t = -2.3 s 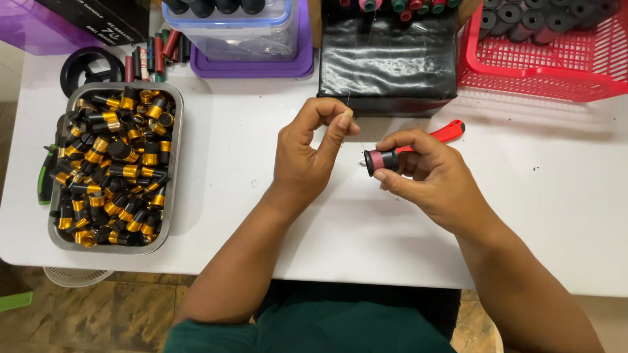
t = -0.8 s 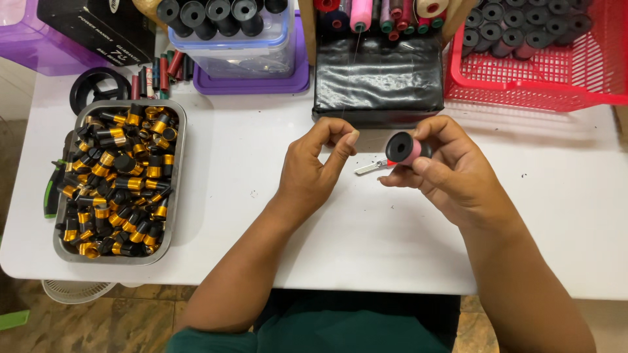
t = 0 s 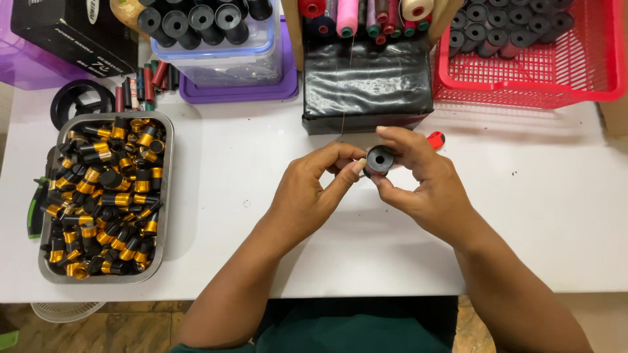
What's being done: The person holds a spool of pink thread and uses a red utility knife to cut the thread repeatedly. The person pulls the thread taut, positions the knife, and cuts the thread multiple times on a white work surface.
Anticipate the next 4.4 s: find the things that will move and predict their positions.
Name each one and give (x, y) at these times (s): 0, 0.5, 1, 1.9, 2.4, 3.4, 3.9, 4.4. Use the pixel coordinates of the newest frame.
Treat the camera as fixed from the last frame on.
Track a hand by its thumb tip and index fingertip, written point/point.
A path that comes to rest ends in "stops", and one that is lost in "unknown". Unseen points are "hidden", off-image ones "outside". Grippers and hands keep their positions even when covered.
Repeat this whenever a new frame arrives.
black spool with pink thread: (379, 161) (376, 155) (381, 153) (389, 154) (388, 151) (401, 137) (398, 132) (398, 129)
left hand: (363, 163)/(368, 159) (349, 165)/(348, 150) (283, 114)/(280, 109) (297, 215)/(296, 221) (321, 229)/(316, 214) (363, 161)/(371, 111) (370, 159)/(374, 167) (370, 162)/(373, 169)
right hand: (376, 181)/(380, 132) (376, 164)/(374, 143) (382, 164)/(374, 149) (386, 161)/(384, 141) (382, 162)/(389, 128) (405, 156)/(417, 115) (397, 151)/(411, 119) (402, 148)/(414, 117)

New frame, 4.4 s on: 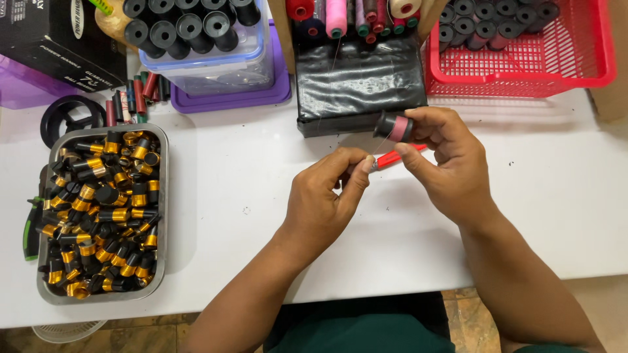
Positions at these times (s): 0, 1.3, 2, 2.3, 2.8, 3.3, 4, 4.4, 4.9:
black spool with pink thread: (394, 127) (374, 182) (395, 132) (402, 128) (405, 129) (397, 144) (399, 144) (400, 143) (403, 141)
left hand: (369, 162)/(372, 169) (334, 144)/(340, 140) (346, 163)/(353, 160) (351, 163)/(355, 165) (358, 162)/(361, 162) (356, 162)/(360, 157) (359, 161)/(363, 156) (358, 161)/(362, 156) (355, 159)/(360, 156)
right hand: (399, 146)/(410, 115) (385, 192)/(376, 170) (396, 150)/(405, 125) (401, 145)/(414, 122) (411, 146)/(420, 123) (411, 155)/(410, 133) (415, 153)/(411, 134) (415, 148)/(412, 132) (420, 142)/(412, 131)

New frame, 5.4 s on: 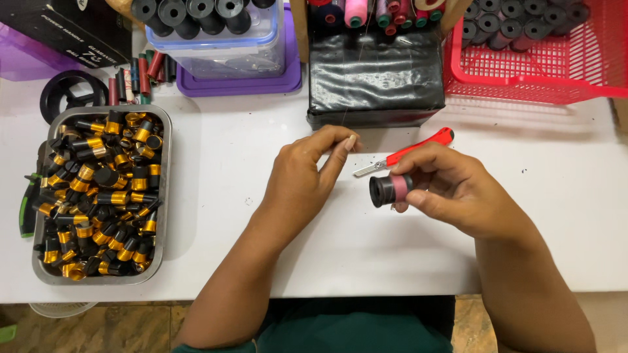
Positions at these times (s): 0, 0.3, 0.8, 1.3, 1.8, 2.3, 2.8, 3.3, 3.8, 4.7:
black spool with pink thread: (391, 189) (376, 170) (401, 138) (433, 124) (442, 121) (446, 115) (427, 135) (395, 219) (393, 151) (444, 111)
left hand: (351, 144)/(357, 146) (331, 139)/(336, 137) (346, 156)/(350, 161) (342, 154)/(341, 142) (354, 171)/(356, 158) (351, 162)/(355, 163) (352, 160)/(360, 160) (335, 137)/(341, 126) (314, 135)/(313, 122) (344, 150)/(347, 152)
right hand: (410, 197)/(398, 171) (386, 189)/(382, 166) (399, 154)/(411, 133) (431, 136)/(445, 125) (436, 137)/(460, 121) (450, 134)/(467, 111) (446, 141)/(440, 125) (412, 216)/(399, 205) (397, 170)/(400, 150) (438, 126)/(457, 108)

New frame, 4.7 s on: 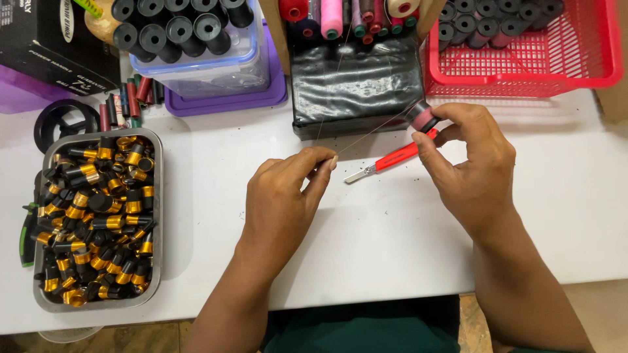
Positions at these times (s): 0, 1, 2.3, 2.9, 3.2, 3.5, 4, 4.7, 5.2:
black spool with pink thread: (422, 118) (428, 120) (384, 146) (403, 129) (411, 126) (416, 125) (418, 123) (423, 122) (403, 158)
left hand: (327, 163)/(330, 164) (341, 168)/(341, 169) (310, 155)/(316, 152) (324, 165)/(327, 169) (333, 172)/(330, 171) (339, 180)/(340, 170) (342, 174)/(347, 171) (337, 162)/(340, 167) (336, 160)/(341, 162)
right hand: (418, 132)/(434, 114) (438, 132)/(445, 113) (385, 162)/(393, 145) (401, 143)/(416, 126) (409, 139)/(424, 126) (411, 141)/(434, 122) (428, 138)/(436, 120) (444, 129)/(437, 115) (428, 161)/(412, 148)

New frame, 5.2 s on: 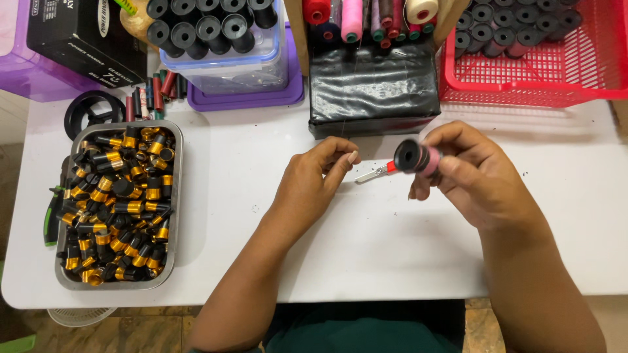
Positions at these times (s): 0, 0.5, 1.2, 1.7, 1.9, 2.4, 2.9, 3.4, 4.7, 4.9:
black spool with pink thread: (418, 158) (387, 175) (431, 124) (433, 128) (428, 133) (419, 141) (390, 195) (399, 145) (422, 132) (417, 138)
left hand: (352, 158)/(356, 161) (332, 147)/(325, 134) (343, 162)/(343, 164) (353, 167)/(353, 166) (358, 165)/(359, 168) (359, 162)/(361, 165) (352, 156)/(356, 155) (336, 152)/(338, 152) (350, 158)/(354, 150) (346, 157)/(354, 143)
right hand: (443, 161)/(427, 149) (394, 192)/(392, 175) (429, 138)/(445, 124) (440, 143)/(452, 124) (445, 141)/(443, 127) (441, 144)/(432, 137) (408, 191)/(397, 181) (399, 161)/(408, 145) (432, 144)/(441, 128) (433, 145)/(433, 135)

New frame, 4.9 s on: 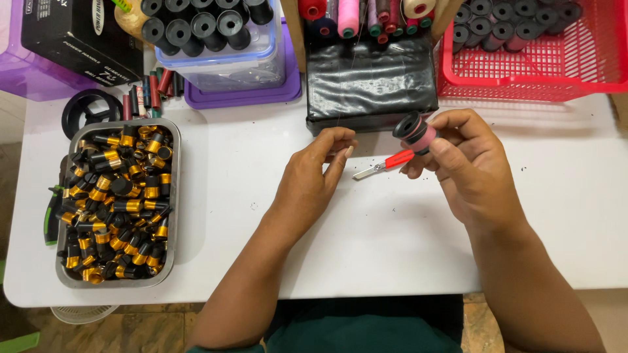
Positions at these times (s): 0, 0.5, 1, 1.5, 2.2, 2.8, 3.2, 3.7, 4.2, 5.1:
black spool with pink thread: (416, 134) (385, 200) (386, 152) (415, 129) (425, 124) (431, 119) (431, 121) (425, 130) (409, 149) (398, 167)
left hand: (346, 153)/(353, 139) (341, 147)/(350, 133) (327, 144)/(327, 145) (335, 152)/(337, 155) (352, 166)/(350, 166) (357, 171)/(357, 172) (352, 172)/(351, 164) (358, 168)/(357, 170) (358, 162)/(356, 169) (356, 160)/(355, 164)
right hand: (432, 141)/(432, 131) (402, 199)/(391, 186) (385, 171)/(390, 154) (411, 144)/(424, 130) (427, 145)/(448, 119) (429, 143)/(451, 117) (437, 139)/(450, 119) (446, 134)/(432, 128) (430, 149)/(416, 147) (419, 166)/(403, 165)

